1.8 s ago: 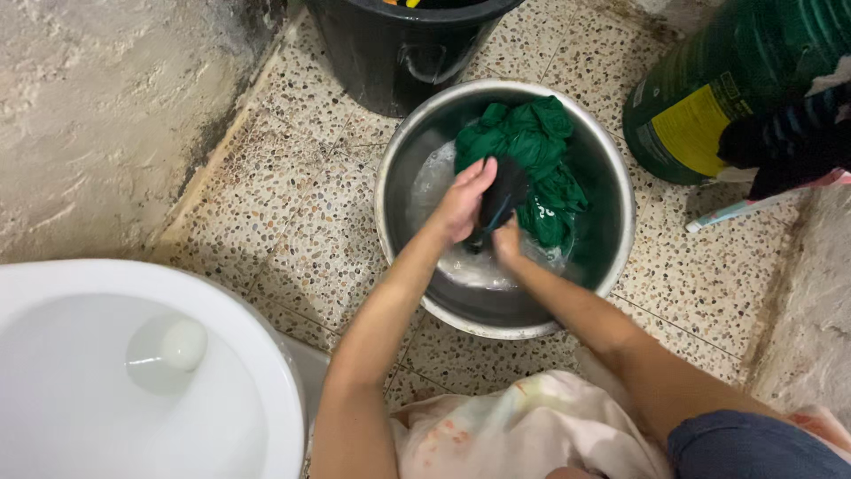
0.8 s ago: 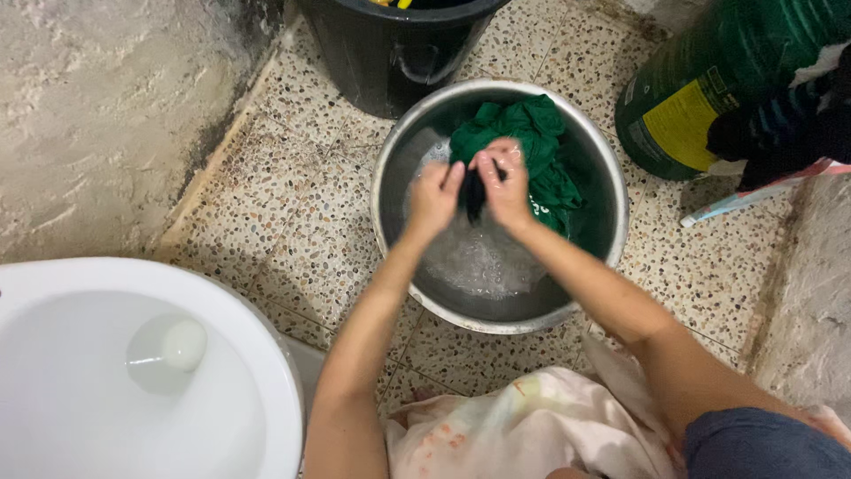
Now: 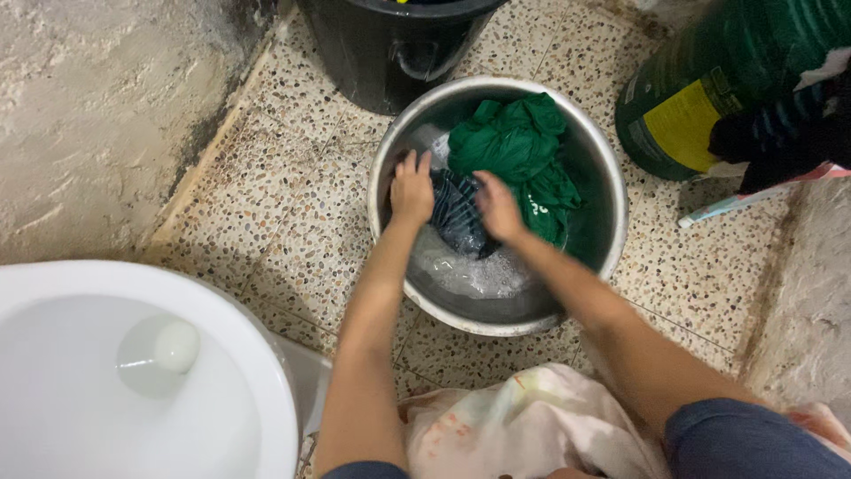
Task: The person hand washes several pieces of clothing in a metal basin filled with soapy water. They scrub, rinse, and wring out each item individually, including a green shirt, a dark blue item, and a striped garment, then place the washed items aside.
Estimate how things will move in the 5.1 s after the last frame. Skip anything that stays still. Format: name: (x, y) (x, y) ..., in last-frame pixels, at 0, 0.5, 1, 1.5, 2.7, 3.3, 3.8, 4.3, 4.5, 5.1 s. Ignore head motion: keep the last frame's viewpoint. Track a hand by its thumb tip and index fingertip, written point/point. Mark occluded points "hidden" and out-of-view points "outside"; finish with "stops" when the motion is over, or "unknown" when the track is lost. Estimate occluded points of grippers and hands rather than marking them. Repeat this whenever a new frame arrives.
dark sock with blue stripes: (457, 212) (458, 219) (442, 234) (454, 196) (456, 201) (458, 222) (464, 231) (446, 222) (453, 235) (450, 162)
left hand: (432, 186)/(431, 155) (448, 243)/(449, 202) (452, 269)/(442, 234) (416, 190)/(424, 188) (433, 187)/(436, 191) (418, 176)/(419, 163) (433, 239)/(430, 204) (434, 273)/(429, 233) (441, 262)/(440, 241) (400, 170)/(429, 167)
right hand: (474, 199)/(472, 178) (481, 231)/(484, 210) (483, 250)/(481, 221) (460, 178)/(468, 172) (483, 165)/(480, 176) (490, 173)/(483, 176) (478, 235)/(476, 211) (472, 235)/(485, 212) (469, 237)/(477, 224) (477, 125)/(483, 123)

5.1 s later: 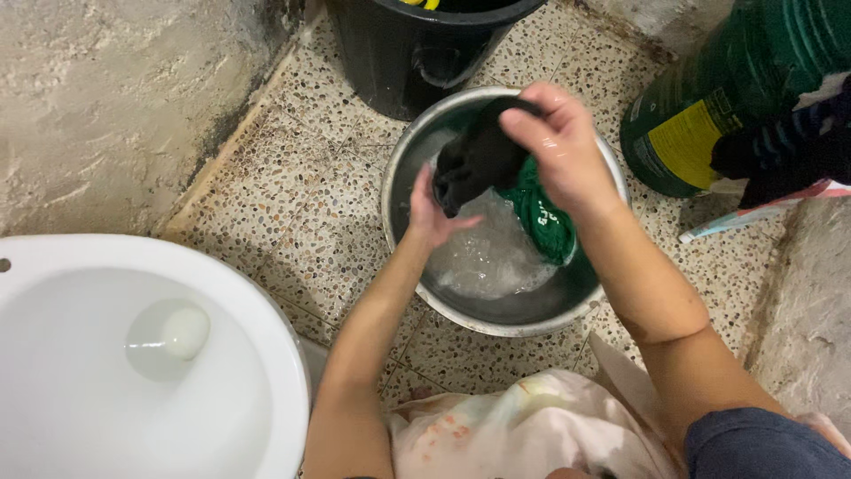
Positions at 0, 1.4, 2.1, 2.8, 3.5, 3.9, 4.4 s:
dark sock with blue stripes: (481, 157) (468, 216) (472, 246) (474, 270) (485, 172) (491, 198) (482, 200)
left hand: (424, 169)/(450, 169) (438, 149)/(448, 167) (437, 236)/(450, 199) (452, 281)/(449, 243) (449, 149)/(488, 149) (468, 174)/(482, 172) (464, 174)/(478, 177)
right hand: (510, 123)/(515, 122) (542, 152)/(526, 162) (476, 250)/(505, 233) (479, 257)/(485, 235) (496, 170)/(509, 144) (461, 188)/(478, 186) (480, 173)/(488, 184)

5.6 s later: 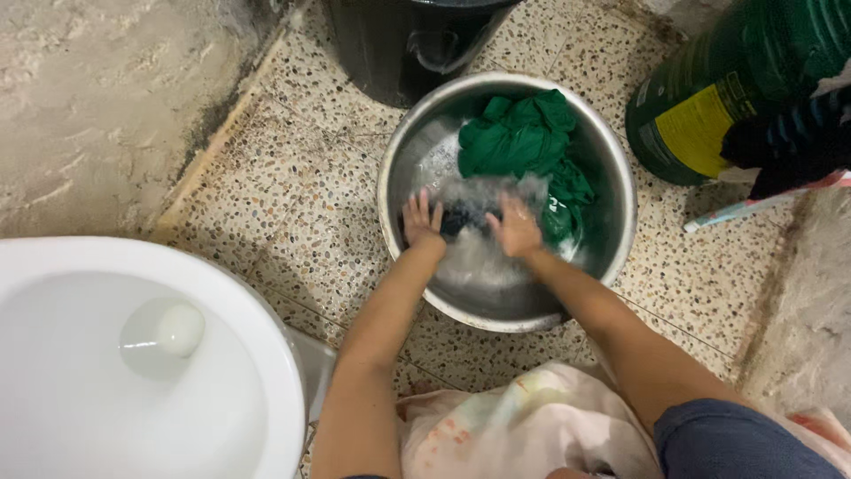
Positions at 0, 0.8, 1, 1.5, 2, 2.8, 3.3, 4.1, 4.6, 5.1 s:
dark sock with blue stripes: (461, 220) (479, 279) (499, 241) (461, 208) (468, 219) (526, 245) (826, 102) outside outside outside
left hand: (433, 245)/(436, 202) (458, 218)/(459, 215) (475, 206)/(487, 218) (442, 172)/(471, 158) (456, 191)/(464, 199) (503, 189)/(511, 216) (472, 202)/(476, 215) (441, 241)/(434, 236) (448, 220)/(440, 224) (443, 187)/(423, 174)
right hand: (476, 233)/(486, 215) (480, 296)/(463, 279) (520, 233)/(499, 228) (439, 235)/(448, 170) (464, 181)/(464, 205) (539, 273)/(534, 221) outside (830, 52)/outside (529, 149)/(509, 126) (554, 120)/(562, 92)

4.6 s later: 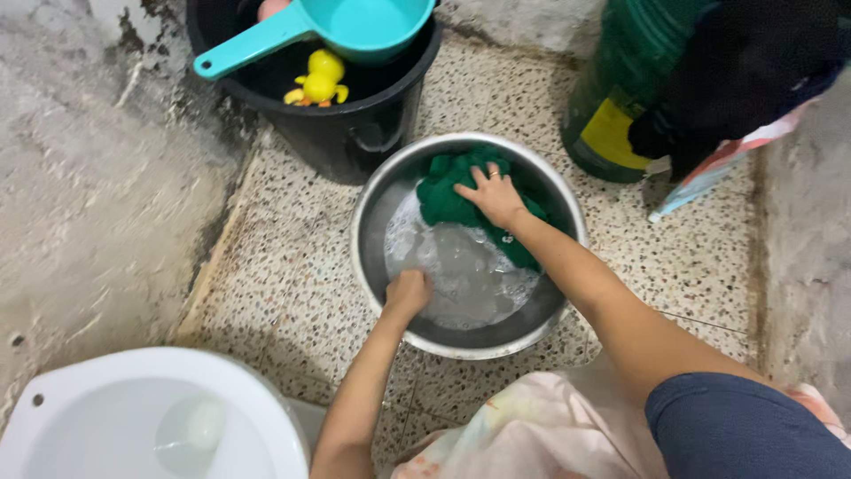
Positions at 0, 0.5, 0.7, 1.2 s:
green shirt: (472, 197) (465, 202) (431, 198) (445, 223)
left hand: (427, 278)/(423, 283) (412, 251)/(395, 242) (372, 239)/(386, 240) (403, 237)/(406, 225)
right hand: (480, 197)/(454, 184) (466, 180)/(462, 157) (440, 170)/(444, 140) (497, 271)/(476, 232)

